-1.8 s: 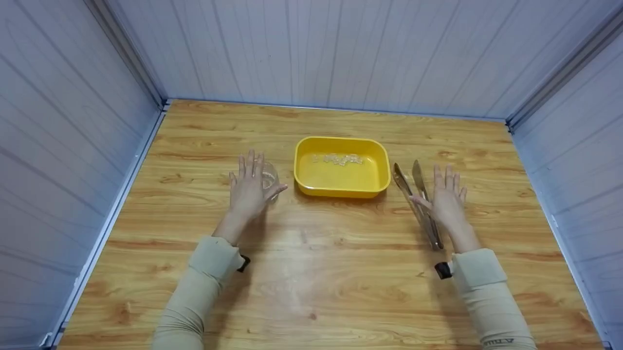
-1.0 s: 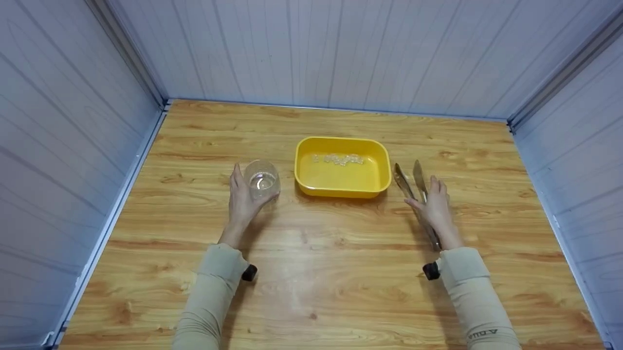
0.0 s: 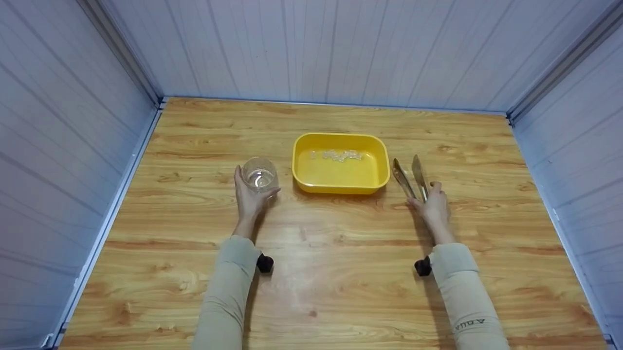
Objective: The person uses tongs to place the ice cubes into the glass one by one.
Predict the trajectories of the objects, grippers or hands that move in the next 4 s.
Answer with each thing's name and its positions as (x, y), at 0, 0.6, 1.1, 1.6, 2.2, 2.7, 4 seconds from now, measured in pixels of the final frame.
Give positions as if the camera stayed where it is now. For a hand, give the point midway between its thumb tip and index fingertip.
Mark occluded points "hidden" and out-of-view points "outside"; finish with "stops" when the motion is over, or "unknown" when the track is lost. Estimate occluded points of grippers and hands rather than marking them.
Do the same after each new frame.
clear drinking glass: (260, 177) (260, 176) (261, 180) (266, 188) (281, 200) (298, 206) (335, 215)
metal tongs: (418, 194) (419, 196) (420, 197) (425, 193) (430, 186) (429, 179) (398, 165)
left hand: (255, 175) (258, 175) (259, 180) (265, 188) (280, 199) (297, 205) (334, 216)
right hand: (418, 189) (416, 190) (419, 192) (425, 190) (430, 183) (428, 178) (394, 161)

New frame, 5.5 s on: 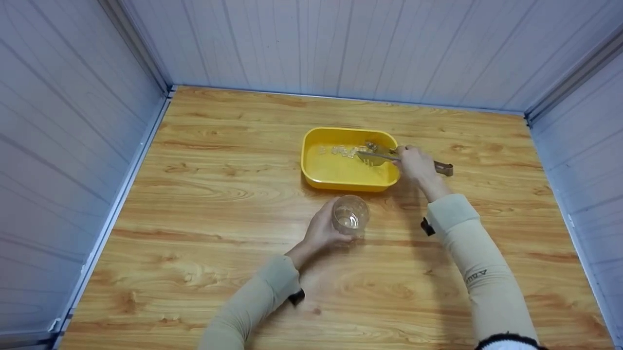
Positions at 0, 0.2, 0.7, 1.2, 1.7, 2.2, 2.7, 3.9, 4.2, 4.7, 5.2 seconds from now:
metal tongs: (398, 158) (397, 158) (399, 160) (399, 161) (401, 162) (406, 164) (410, 166) (416, 184) (419, 192) (420, 207) (418, 216)
clear ice cube: (361, 151) (361, 151) (361, 151) (362, 152) (364, 152) (366, 152) (368, 151) (361, 163) (358, 172) (356, 191) (353, 202)
right hand: (392, 156) (392, 157) (392, 159) (394, 163) (397, 164) (401, 164) (404, 165) (411, 180) (413, 189) (412, 205) (409, 213)

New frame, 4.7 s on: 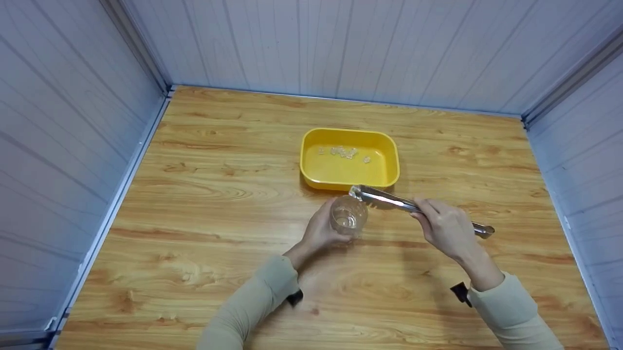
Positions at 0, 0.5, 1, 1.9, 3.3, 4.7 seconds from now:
metal tongs: (418, 208) (416, 217) (416, 218) (413, 210) (409, 184) (398, 164)
clear ice cube: (354, 192) (351, 202) (352, 207) (348, 220) stops
right hand: (410, 206) (407, 214) (406, 215) (405, 209) (403, 180) (395, 164)

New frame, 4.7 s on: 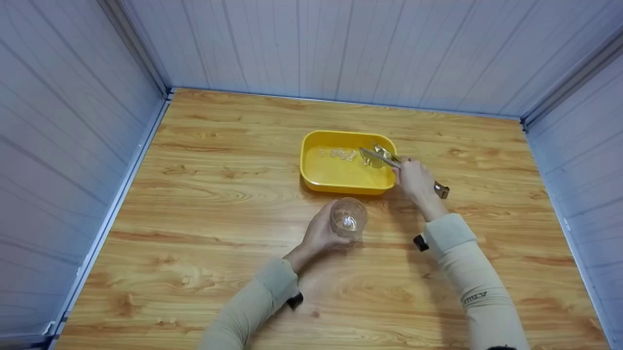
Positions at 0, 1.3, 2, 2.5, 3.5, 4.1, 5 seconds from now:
metal tongs: (398, 166) (394, 164) (395, 166) (395, 166) (402, 165) (409, 170) (412, 182)
right hand: (395, 167) (391, 165) (390, 168) (391, 168) (398, 166) (403, 171) (404, 183)

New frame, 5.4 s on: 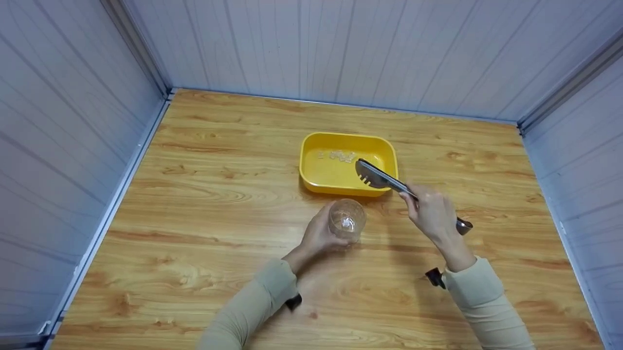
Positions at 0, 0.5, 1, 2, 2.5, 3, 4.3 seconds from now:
metal tongs: (408, 193) (403, 206) (399, 216) (396, 213) (396, 205) (401, 195) (399, 177)
clear ice cube: hidden (353, 191) (350, 204) hidden hidden hidden hidden
right hand: (399, 189) (394, 204) (390, 215) (389, 212) (392, 203) (395, 192) (394, 173)

